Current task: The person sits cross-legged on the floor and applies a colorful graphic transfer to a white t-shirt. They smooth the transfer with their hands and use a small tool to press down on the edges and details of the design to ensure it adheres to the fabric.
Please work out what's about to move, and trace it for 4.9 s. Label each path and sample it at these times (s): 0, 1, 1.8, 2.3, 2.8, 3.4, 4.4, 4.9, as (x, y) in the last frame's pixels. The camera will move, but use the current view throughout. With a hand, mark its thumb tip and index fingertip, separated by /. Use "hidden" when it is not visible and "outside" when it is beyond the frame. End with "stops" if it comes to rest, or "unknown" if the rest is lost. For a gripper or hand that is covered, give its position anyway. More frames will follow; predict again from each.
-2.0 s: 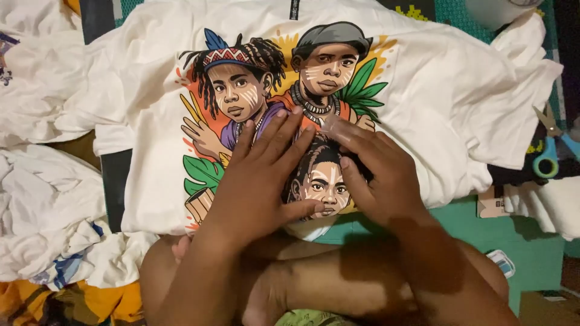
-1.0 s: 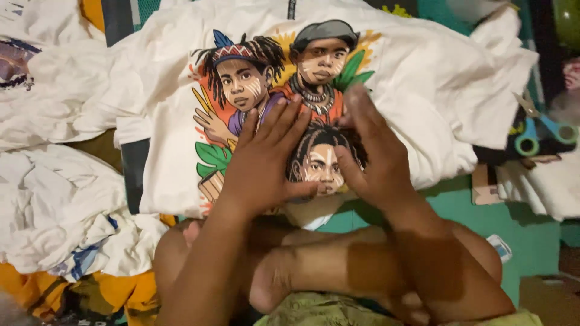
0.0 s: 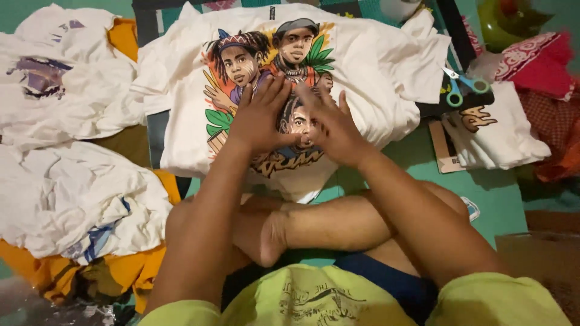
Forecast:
piece of clear tape: (304, 92) (301, 117) (313, 115) (323, 112) (331, 98) (354, 90) (329, 88) (328, 86)
left hand: (304, 142)/(289, 84) (302, 138)/(291, 81) (306, 140)/(291, 81) (305, 139)/(292, 79) (303, 136)/(291, 79) (304, 139)/(291, 78) (211, 142)/(194, 109) (216, 140)/(196, 105)
right hand: (304, 137)/(299, 88) (292, 155)/(293, 121) (301, 139)/(299, 113) (311, 146)/(312, 110) (340, 131)/(328, 100) (376, 102)/(352, 76) (321, 125)/(328, 81) (324, 126)/(327, 79)

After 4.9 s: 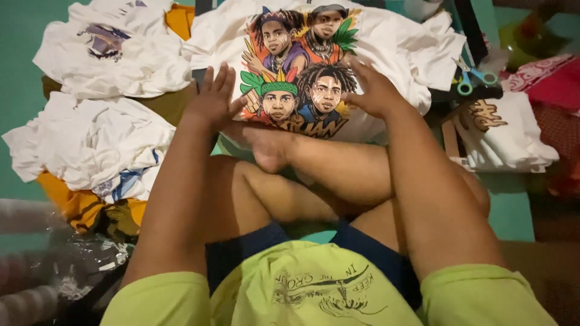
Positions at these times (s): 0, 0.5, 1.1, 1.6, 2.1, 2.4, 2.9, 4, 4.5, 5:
piece of clear tape: (350, 61) (355, 61) (368, 49) (330, 49) (310, 28) (309, 31) (298, 24) stops
left hand: (246, 98)/(232, 69) (249, 98)/(232, 71) (245, 88)/(233, 71) (272, 83)/(273, 63) (290, 70)/(289, 59) (292, 68)/(292, 60) (287, 59)/(287, 57) (288, 67)/(287, 60) stops
right hand: (342, 97)/(349, 57) (340, 98)/(352, 58) (350, 79)/(368, 49) (324, 80)/(325, 43) (310, 55)/(307, 23) (308, 58)/(304, 30) (296, 63)/(292, 20) stops

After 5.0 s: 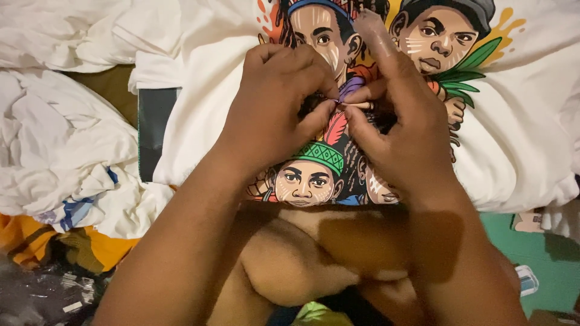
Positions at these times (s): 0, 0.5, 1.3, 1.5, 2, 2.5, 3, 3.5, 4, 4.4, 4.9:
piece of clear tape: (373, 29) (368, 30) (365, 33) (365, 33) (363, 33) (358, 39) (360, 37) (360, 39) (360, 38) (363, 37) (376, 31)
left hand: (328, 108)/(333, 99) (332, 108)/(332, 97) (329, 110)/(331, 101) (329, 112)/(331, 100) (331, 115)/(332, 99) (329, 100)/(328, 98) (330, 111)/(333, 96) (319, 108)/(325, 99) (332, 110)/(332, 100) (316, 110)/(326, 93) (330, 114)/(335, 67)
right hand: (357, 108)/(367, 28) (355, 108)/(363, 28) (354, 106)/(357, 33) (354, 108)/(356, 33) (354, 109)/(356, 33) (355, 106)/(353, 35) (355, 105)/(355, 31) (357, 106)/(354, 35) (356, 109)/(352, 37) (357, 107)/(356, 33) (357, 100)/(371, 28)

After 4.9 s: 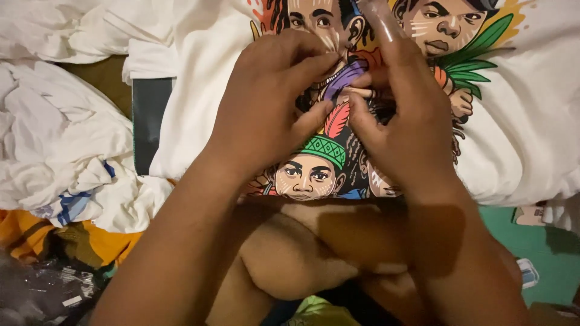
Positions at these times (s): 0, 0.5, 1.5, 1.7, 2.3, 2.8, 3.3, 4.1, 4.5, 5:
piece of clear tape: (380, 18) (376, 20) (372, 23) (371, 22) (364, 23) (362, 25) (358, 29) (373, 22) (357, 37) (411, 17)
left hand: (331, 106)/(336, 56) (338, 92)/(336, 81) (330, 97)/(330, 86) (330, 102)/(332, 84) (330, 102)/(336, 91) (332, 100)/(332, 91) (324, 99)/(331, 90) (330, 101)/(336, 65) (347, 127)/(336, 44) (336, 135)/(330, 35)
right hand: (359, 92)/(375, 13) (362, 95)/(372, 16) (356, 94)/(359, 16) (357, 91)/(363, 17) (358, 96)/(358, 20) (357, 93)/(358, 21) (359, 95)/(354, 26) (361, 94)/(366, 17) (334, 114)/(347, 45) (346, 132)/(408, 27)

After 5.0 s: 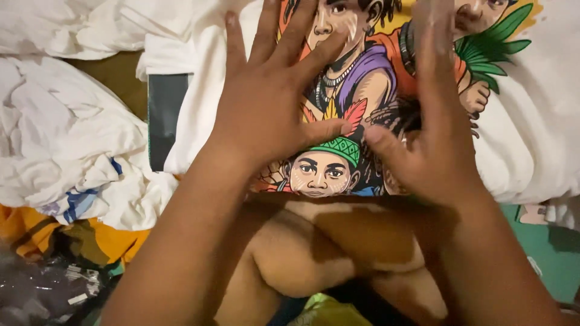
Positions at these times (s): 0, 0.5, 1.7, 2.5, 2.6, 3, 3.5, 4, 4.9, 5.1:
piece of clear tape: (435, 14) (442, 23) (400, 71) (357, 28) (365, 13) (365, 19) (368, 58) (424, 35) (386, 53) (358, 88)
left hand: (349, 132)/(347, 31) (348, 132)/(346, 29) (350, 90)/(358, 60) (346, 115)/(350, 59) (346, 113)/(356, 47) (347, 113)/(354, 55) (349, 114)/(363, 40) (348, 123)/(357, 40) (349, 121)/(341, 16) (345, 122)/(340, 18)
right hand: (365, 128)/(431, 24) (337, 136)/(388, 35) (387, 109)/(390, 68) (361, 116)/(352, 23) (362, 108)/(365, 19) (355, 107)/(366, 26) (358, 135)/(363, 64) (354, 147)/(410, 45) (344, 152)/(379, 59) (339, 138)/(348, 99)

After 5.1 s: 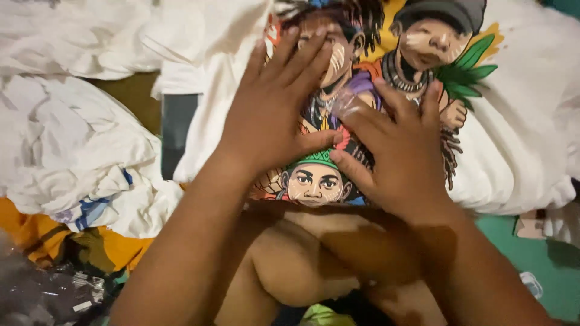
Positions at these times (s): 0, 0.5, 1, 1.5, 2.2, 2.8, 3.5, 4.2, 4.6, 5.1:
piece of clear tape: (348, 107) (398, 62) (387, 69) (358, 64) (352, 61) (359, 57) (360, 57) (361, 55) (356, 56) (365, 52)
left hand: (338, 137)/(331, 47) (338, 134)/(342, 65) (341, 101)/(340, 97) (339, 107)/(341, 101) (343, 109)/(341, 106) (343, 112)/(344, 108) (341, 112)/(346, 104) (334, 110)/(345, 104) (343, 110)/(344, 109) (335, 109)/(347, 103)
right hand: (332, 152)/(340, 117) (369, 117)/(384, 58) (371, 121)/(380, 67) (356, 107)/(353, 63) (361, 109)/(351, 64) (357, 108)/(355, 62) (359, 110)/(355, 61) (359, 109)/(357, 62) (359, 110)/(352, 63) (361, 105)/(359, 54)

